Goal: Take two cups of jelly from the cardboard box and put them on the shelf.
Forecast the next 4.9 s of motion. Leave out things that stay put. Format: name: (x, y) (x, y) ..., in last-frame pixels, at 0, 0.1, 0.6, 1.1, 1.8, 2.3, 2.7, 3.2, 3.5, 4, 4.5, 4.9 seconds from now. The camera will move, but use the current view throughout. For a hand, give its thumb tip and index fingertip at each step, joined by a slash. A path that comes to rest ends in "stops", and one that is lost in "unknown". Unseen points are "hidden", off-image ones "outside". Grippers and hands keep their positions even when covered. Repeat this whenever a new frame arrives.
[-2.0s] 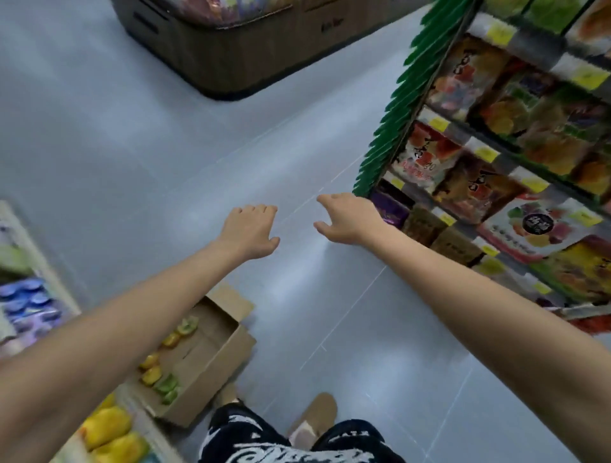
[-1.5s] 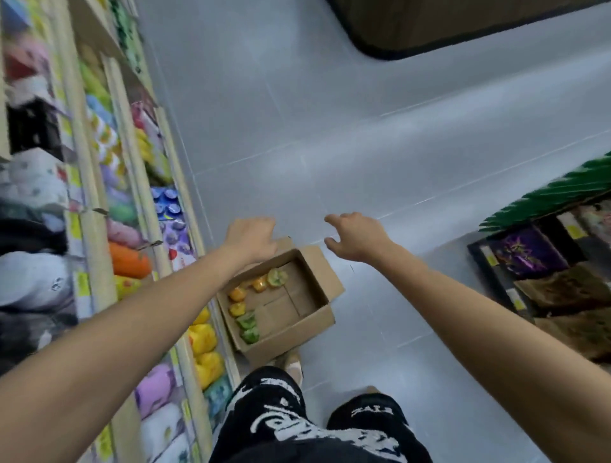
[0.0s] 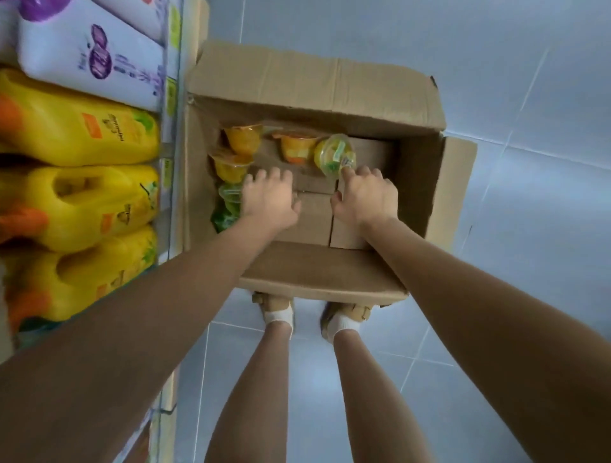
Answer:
orange fruit jelly cup: (297, 148) (297, 148) (296, 156) (294, 183) (304, 215) (293, 330) hidden hidden hidden hidden hidden hidden
yellow jelly cup with green lid: (334, 156) (334, 156) (327, 167) (319, 184) (344, 211) (479, 341) hidden hidden hidden hidden hidden hidden
left hand: (300, 195)/(285, 170) (304, 177)/(284, 146) (298, 157)/(283, 147) (298, 190)/(282, 163) (312, 231)/(294, 195) (295, 384)/(308, 264) unknown
right hand: (336, 187)/(348, 171) (335, 179)/(348, 152) (334, 176)/(338, 144) (328, 191)/(316, 159) (351, 221)/(352, 189) (532, 416)/(545, 314) unknown

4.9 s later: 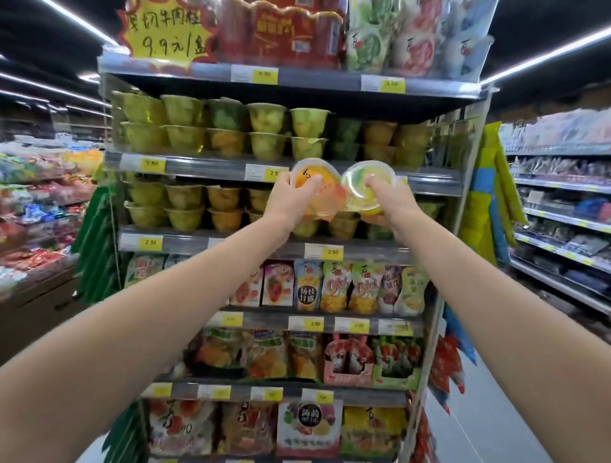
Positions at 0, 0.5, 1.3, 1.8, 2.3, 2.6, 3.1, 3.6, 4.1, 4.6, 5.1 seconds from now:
orange fruit jelly cup: (319, 188) (347, 146) (361, 134) (357, 141) (354, 150) (351, 151) (350, 152) (346, 152) (349, 152) (349, 152) hidden
yellow jelly cup with green lid: (367, 186) (390, 151) (399, 136) (393, 138) (374, 128) (357, 125) (352, 125) (354, 124) (352, 125) hidden hidden
left hand: (319, 174)/(305, 176) (353, 140)/(343, 139) (374, 142)/(344, 126) (369, 139)/(340, 133) (359, 154)/(335, 142) (353, 152)/(334, 153) (352, 153)/(335, 156) (349, 159)/(336, 154) (333, 213)/(325, 184) (298, 308)/(292, 282) outside/(221, 451)
right hand: (362, 174)/(370, 183) (391, 145)/(389, 140) (382, 148)/(399, 131) (381, 136)/(392, 138) (364, 124)/(370, 128) (349, 121)/(357, 128) (346, 121)/(356, 124) (348, 126)/(358, 129) (345, 196)/(356, 177) (312, 306)/(314, 288) outside/(252, 442)

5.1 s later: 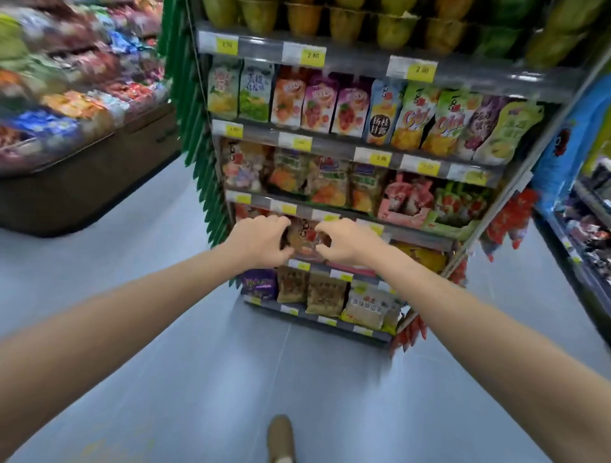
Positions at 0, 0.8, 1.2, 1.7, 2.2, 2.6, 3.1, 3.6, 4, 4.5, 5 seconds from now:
left hand: (295, 244)/(290, 221) outside outside outside outside outside outside outside outside outside outside
right hand: (314, 241)/(313, 225) outside outside outside outside outside outside outside outside outside outside

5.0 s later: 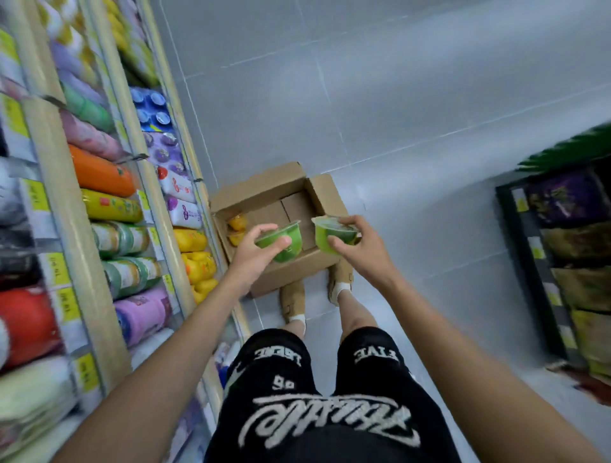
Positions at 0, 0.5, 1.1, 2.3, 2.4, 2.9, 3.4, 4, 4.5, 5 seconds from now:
green jelly cup: (283, 242) (453, 294) outside hidden hidden hidden hidden hidden hidden hidden
light green jelly cup: (333, 234) (542, 382) outside hidden hidden hidden hidden hidden hidden hidden
left hand: (295, 235)/(284, 228) (479, 312)/(450, 267) outside unknown
right hand: (328, 240)/(335, 227) (545, 376)/(565, 357) outside unknown

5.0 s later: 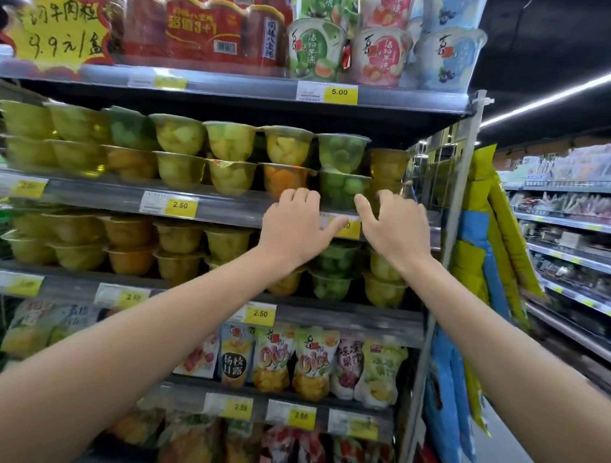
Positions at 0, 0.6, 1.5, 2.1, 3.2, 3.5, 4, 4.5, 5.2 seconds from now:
left hand: (347, 213)/(313, 198) (291, 335)/(275, 301) unknown
right hand: (359, 195)/(376, 204) (305, 339)/(324, 313) unknown

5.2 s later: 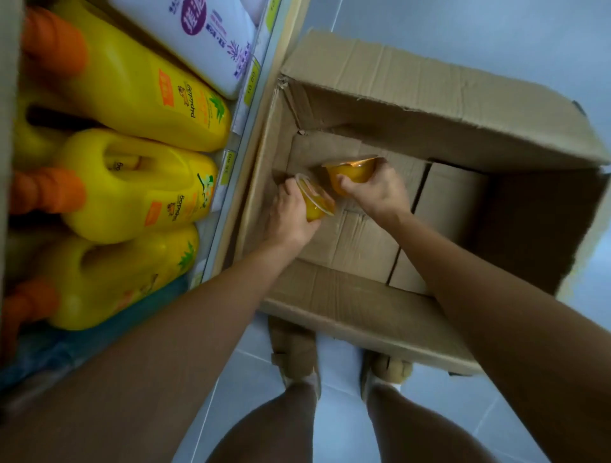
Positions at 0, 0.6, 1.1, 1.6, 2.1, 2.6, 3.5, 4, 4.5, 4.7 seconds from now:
yellow-orange jelly cup: (314, 199) (375, 314) hidden hidden hidden hidden hidden hidden hidden hidden
orange jelly cup: (351, 174) (607, 401) hidden hidden hidden hidden hidden hidden hidden hidden
left hand: (320, 219)/(294, 178) (389, 430)/(338, 262) unknown
right hand: (337, 175)/(359, 169) (552, 419)/(601, 315) unknown

